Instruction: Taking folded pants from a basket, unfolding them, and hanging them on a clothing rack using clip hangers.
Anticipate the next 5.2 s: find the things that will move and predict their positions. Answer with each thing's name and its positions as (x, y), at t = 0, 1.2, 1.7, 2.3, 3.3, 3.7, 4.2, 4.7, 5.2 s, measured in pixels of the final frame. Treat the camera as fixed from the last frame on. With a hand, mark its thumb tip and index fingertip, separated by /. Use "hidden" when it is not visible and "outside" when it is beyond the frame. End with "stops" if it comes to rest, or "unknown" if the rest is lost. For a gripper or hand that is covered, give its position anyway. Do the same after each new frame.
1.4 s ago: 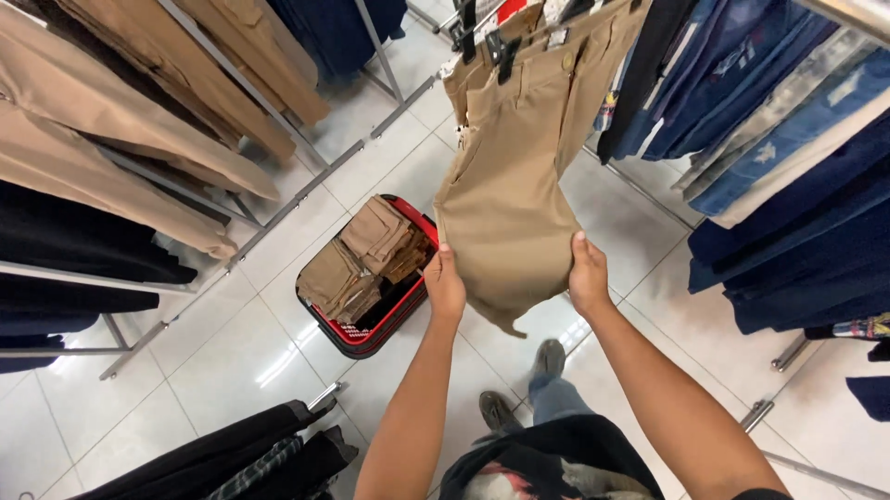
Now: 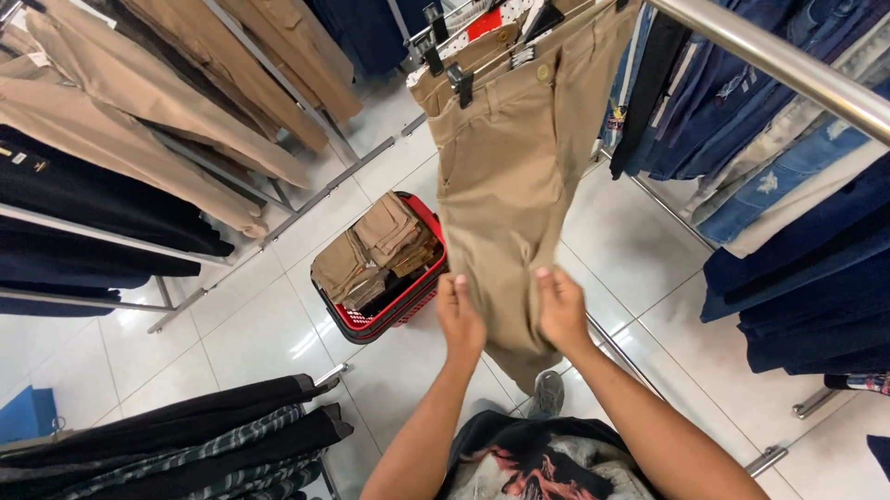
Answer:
khaki pants on a clip hanger: (512, 181) (505, 204) (481, 206) (486, 227) (474, 234) (476, 243) (487, 245) (474, 244) (469, 241)
left hand: (451, 279)/(463, 291) (443, 312)/(456, 309) (434, 314)/(442, 340) (438, 312)/(446, 325) (423, 353)/(429, 374) (415, 347)/(420, 370) (424, 378)/(439, 372) (417, 359)/(432, 362) (404, 346)/(419, 349)
right hand: (553, 267)/(548, 289) (552, 296)/(551, 319) (542, 310)/(538, 337) (527, 363)/(536, 356) (526, 364)/(519, 377) (551, 355)/(536, 379) (515, 410)/(513, 392) (517, 375)/(508, 393) (519, 363)/(503, 377)

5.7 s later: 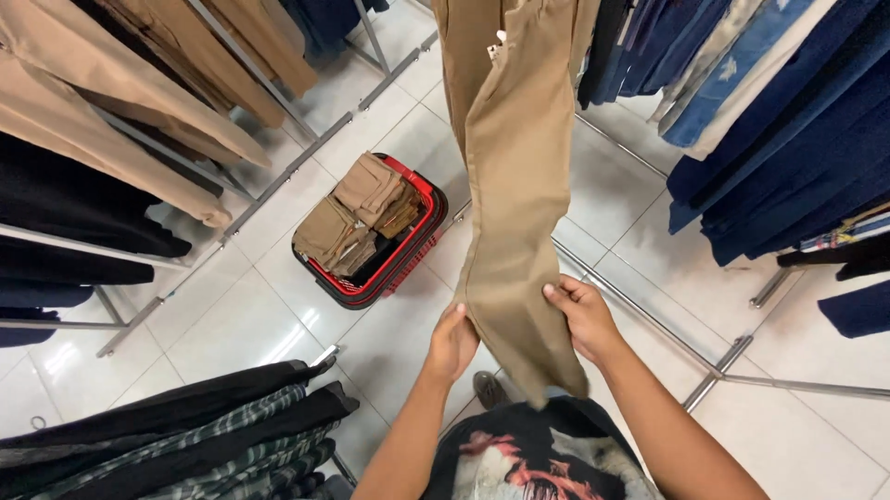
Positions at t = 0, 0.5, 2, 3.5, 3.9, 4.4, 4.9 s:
khaki pants on a clip hanger: (523, 153) (525, 139) (544, 193) (577, 250) (574, 249) (553, 242) (481, 167)
left hand: (465, 293)/(484, 275) (471, 267)/(485, 282) (511, 352)/(520, 369) (549, 429)/(557, 436) (559, 444)/(561, 457) (524, 432)/(527, 441) (402, 412)/(407, 416)
right hand: (545, 290)/(541, 278) (570, 257)/(563, 277) (604, 348)/(598, 363) (637, 416)/(628, 438) (637, 417)/(631, 436) (613, 404)/(605, 420) (583, 451)/(588, 454)

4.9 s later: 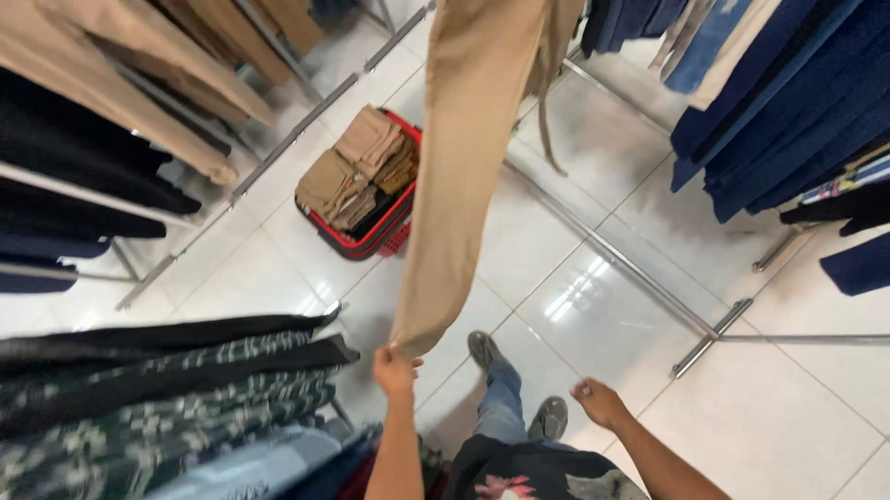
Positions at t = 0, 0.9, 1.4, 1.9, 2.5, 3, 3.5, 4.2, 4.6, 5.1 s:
khaki pants on a clip hanger: (476, 104) (454, 88) (465, 91) (523, 61) (612, 50) (614, 55) (608, 196) (572, 201) (487, 195) (459, 99)
left hand: (394, 344)/(399, 348) (265, 324)/(269, 327) unknown
right hand: (569, 386)/(575, 391) (545, 153)/(557, 139) (564, 84)/(567, 69) (631, 141)/(627, 153) (675, 136)/(661, 155) (687, 107)/(673, 117) (686, 148)/(672, 155) (643, 81)/(575, 90) (445, 148)/(430, 144) (498, 65)/(479, 46)

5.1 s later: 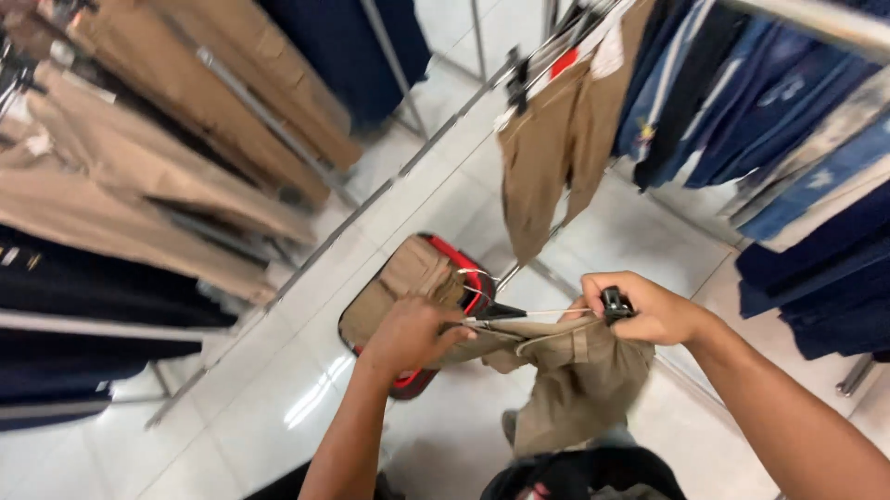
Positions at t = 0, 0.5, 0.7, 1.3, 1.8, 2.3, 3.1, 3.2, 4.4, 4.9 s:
khaki pants on a clip hanger: (563, 368) (601, 185) (614, 188) (629, 169) (636, 153) (622, 182) (622, 163) (614, 159) (619, 174) (620, 177)
left hand: (472, 336)/(468, 320) (552, 119)/(528, 136) (568, 98)/(537, 116) (575, 70)/(553, 83) (552, 92)/(537, 69) (615, 238)/(623, 244) (589, 213)/(589, 214) (577, 206)/(577, 209) (584, 261)/(593, 268) (581, 250)/(596, 265)
right hand: (610, 341)/(586, 320) (659, 314)/(650, 312) (655, 323)/(641, 331) (676, 312)/(658, 320) (671, 305)/(655, 302) (687, 305)/(683, 289) (711, 202)/(700, 211) (719, 201)/(704, 210) (732, 251)/(720, 270) (736, 237)/(714, 251)

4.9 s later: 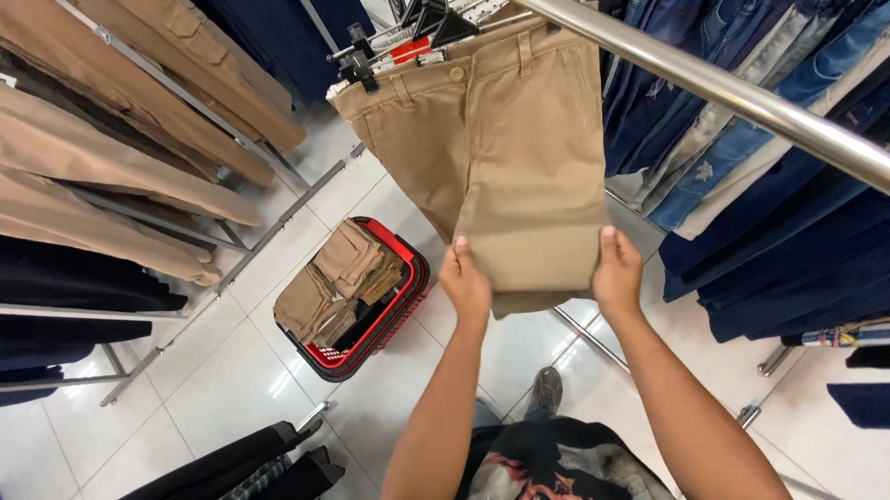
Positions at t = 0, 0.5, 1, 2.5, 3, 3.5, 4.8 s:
khaki pants on a clip hanger: (501, 167) (521, 172) (524, 166) (524, 169) (515, 168) (526, 185) (531, 212)
left hand: (462, 241)/(477, 256) (481, 311)/(489, 312) (493, 301)/(485, 322) (463, 318)/(468, 331) (440, 311)/(446, 328) (454, 359)/(464, 358) (520, 454)/(521, 423)
right hand: (611, 229)/(593, 242) (560, 314)/(562, 300) (556, 305)/(554, 332) (562, 347)/(547, 363) (551, 329)/(536, 343) (504, 396)/(507, 398) (566, 490)/(575, 459)

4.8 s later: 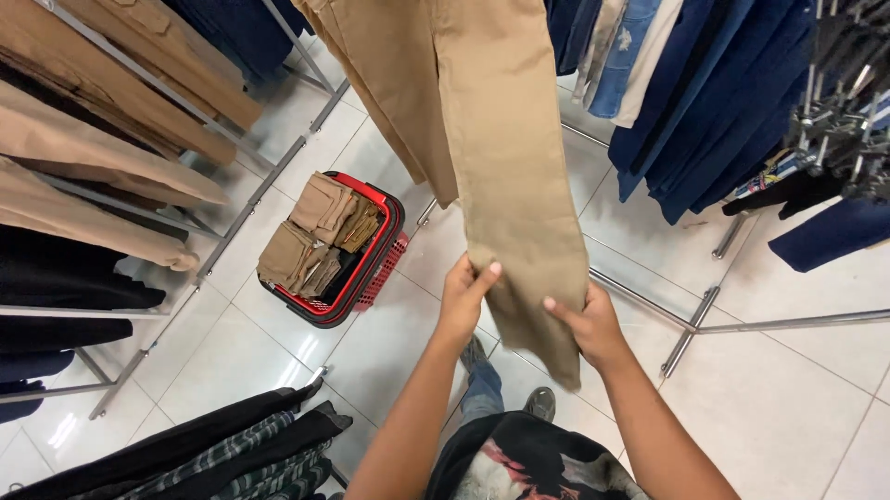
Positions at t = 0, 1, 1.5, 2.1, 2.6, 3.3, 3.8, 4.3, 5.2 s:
khaki pants on a clip hanger: (487, 118) (488, 129) (499, 131) (501, 137) (496, 129) (492, 133) (438, 51) stops
left hand: (502, 262)/(500, 247) (478, 270)/(489, 283) (525, 334)/(524, 345) (505, 314)/(513, 335) (508, 323)/(512, 343) (493, 317)/(500, 332) (459, 424)/(441, 409) (433, 404)/(429, 384) (364, 57)/(323, 29)
right hand: (548, 299)/(552, 277) (582, 271)/(572, 295) (599, 318)/(592, 343) (583, 311)/(576, 333) (587, 321)/(573, 330) (592, 308)/(588, 328) (606, 373)/(624, 365) (569, 325)/(569, 336) (458, 64)/(452, 42)

